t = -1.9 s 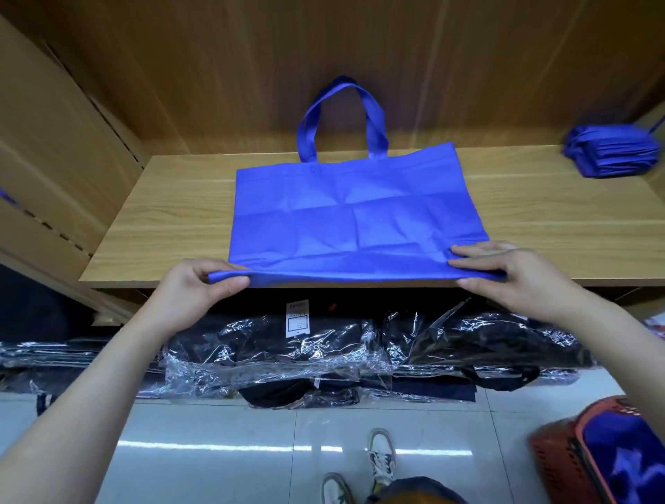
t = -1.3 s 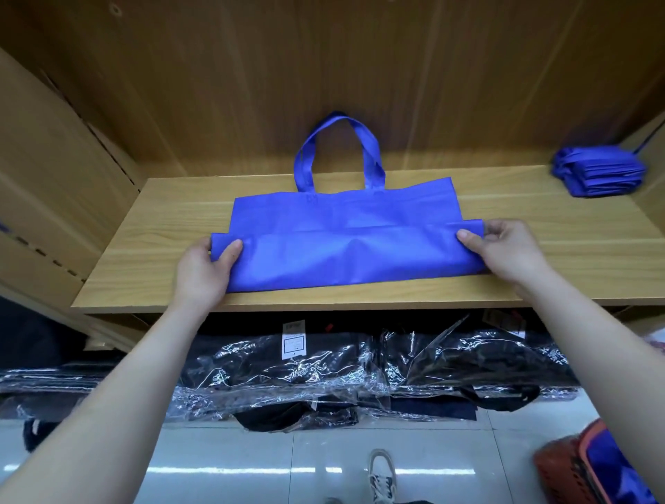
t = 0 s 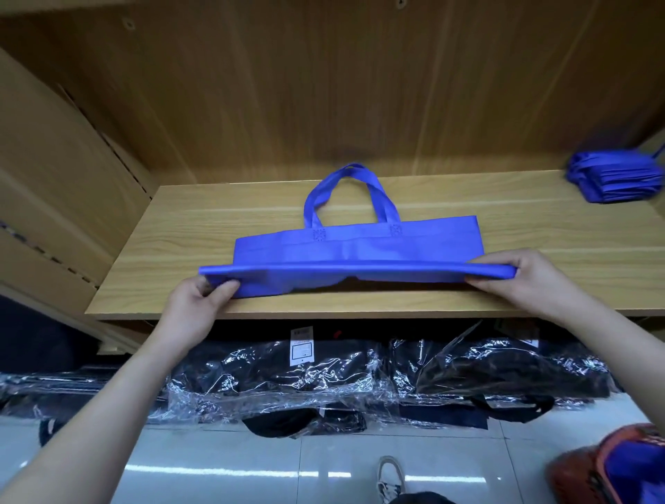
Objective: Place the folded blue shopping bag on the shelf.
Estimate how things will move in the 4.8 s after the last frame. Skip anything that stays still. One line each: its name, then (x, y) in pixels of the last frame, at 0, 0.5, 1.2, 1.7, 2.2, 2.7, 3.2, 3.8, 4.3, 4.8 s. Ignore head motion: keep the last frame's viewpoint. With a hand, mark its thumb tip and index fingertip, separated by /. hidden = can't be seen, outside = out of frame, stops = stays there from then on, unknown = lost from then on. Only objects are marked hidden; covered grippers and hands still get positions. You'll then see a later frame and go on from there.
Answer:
blue shopping bag: (356, 258) (353, 269) (366, 289) (364, 287) (357, 239) (364, 246) (364, 241) (368, 240) (364, 243) (392, 232)
left hand: (236, 283)/(246, 287) (230, 270)/(214, 283) (294, 312)/(330, 293) (333, 311)/(353, 279) (352, 266)/(327, 267) (380, 312)/(368, 264) (356, 264)/(355, 253) (366, 233)/(354, 220) (362, 243)/(348, 235) (323, 264)/(325, 245)
right hand: (467, 285)/(459, 274) (459, 262)/(480, 249) (423, 198)/(412, 159) (416, 313)/(373, 284) (378, 260)/(389, 248) (384, 262)/(391, 241) (375, 241)/(373, 222) (396, 202)/(386, 212) (384, 208)/(369, 212) (391, 232)/(398, 219)

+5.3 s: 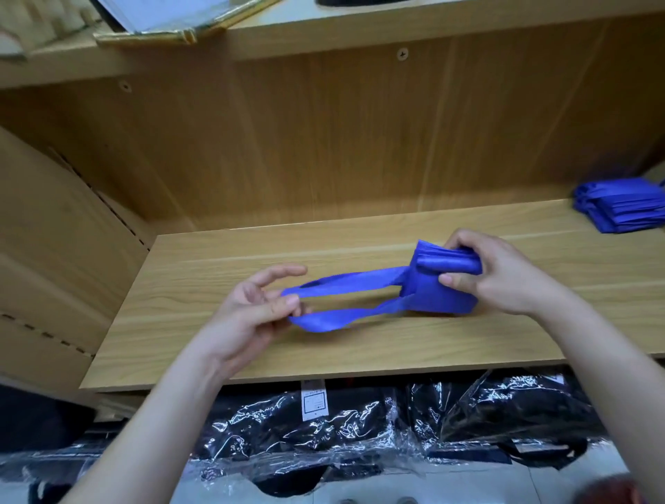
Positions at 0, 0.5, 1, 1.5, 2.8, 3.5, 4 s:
blue shopping bag: (434, 281) (438, 291) (453, 307) (425, 304) (448, 361) (415, 329) (387, 316)
left hand: (312, 310)/(312, 275) (264, 295)/(295, 265) (351, 363)/(342, 362) (364, 307)/(373, 223) (383, 307)/(407, 257) (349, 306)/(312, 196) (367, 300)/(317, 226)
right hand: (438, 278)/(447, 264) (431, 278)/(437, 269) (446, 293)/(448, 283) (426, 293)/(422, 282) (399, 336)/(403, 345) (408, 305)/(380, 263) (383, 317)/(393, 277)

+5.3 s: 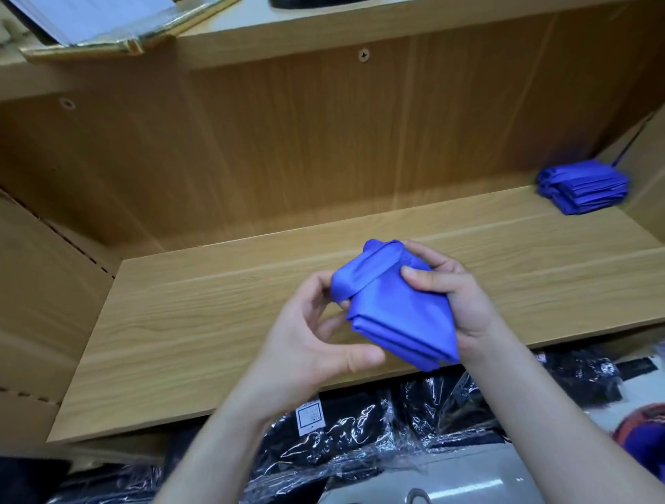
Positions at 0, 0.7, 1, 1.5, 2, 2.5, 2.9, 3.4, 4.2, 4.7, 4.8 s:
blue shopping bag: (400, 303) (379, 294) (388, 292) (381, 293) (384, 295) (384, 319) (382, 303) (384, 313) (402, 331) (405, 352) (401, 346)
left hand: (392, 369)/(367, 291) (366, 298)/(341, 288) (360, 303)/(360, 294) (394, 300)/(375, 302) (371, 289)/(370, 286) (397, 311)/(366, 270) (355, 314)/(384, 321) (395, 340)/(365, 265) (377, 321)/(389, 295) (404, 337)/(409, 308) (403, 332)/(396, 310)
right hand: (413, 285)/(388, 248) (378, 293)/(393, 248) (388, 286)/(408, 250) (382, 293)/(375, 246) (375, 269)/(387, 255) (395, 280)/(416, 288) (396, 271)/(372, 270) (397, 297)/(382, 266) (405, 293)/(388, 268) (391, 299)/(372, 278) (379, 303)/(370, 276)

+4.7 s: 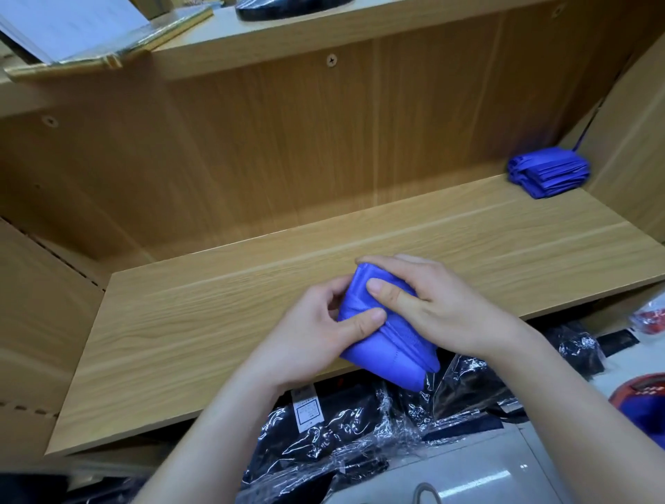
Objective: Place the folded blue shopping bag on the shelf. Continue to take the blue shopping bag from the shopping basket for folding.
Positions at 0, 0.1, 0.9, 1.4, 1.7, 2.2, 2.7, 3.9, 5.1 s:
blue shopping bag: (387, 330) (382, 326) (414, 320) (658, 299) outside outside outside hidden hidden
left hand: (384, 315)/(388, 290) (384, 312)/(377, 293) (402, 312)/(389, 284) (531, 310)/(547, 284) (591, 276)/(580, 236) (595, 235)/(572, 194) (594, 225)/(566, 186) outside outside
right hand: (369, 281)/(353, 266) (358, 284)/(351, 264) (437, 327)/(432, 276) (577, 276)/(553, 275) (608, 273)/(621, 241) (610, 209)/(622, 206) (621, 225)/(619, 202) outside outside

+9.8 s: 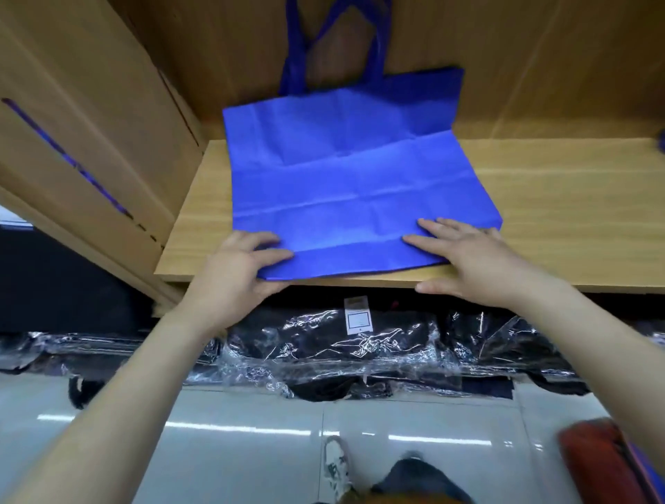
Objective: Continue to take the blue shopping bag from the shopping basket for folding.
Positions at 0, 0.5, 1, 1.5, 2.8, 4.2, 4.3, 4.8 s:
blue shopping bag: (353, 187) (348, 181) (348, 193) (347, 203) (338, 214) (342, 237) stops
left hand: (285, 283)/(287, 252) (261, 248)/(237, 264) (255, 248)/(253, 234) (235, 286)/(258, 252) (238, 231)/(223, 213) (229, 221)/(204, 230) (230, 225)/(206, 234) (280, 256)/(282, 222)
right hand: (415, 287)/(403, 231) (446, 229)/(472, 242) (447, 237)/(456, 230) (448, 287)/(420, 226) (465, 209)/(481, 201) (466, 209)/(480, 222) (466, 209)/(481, 222) (452, 211)/(472, 178)

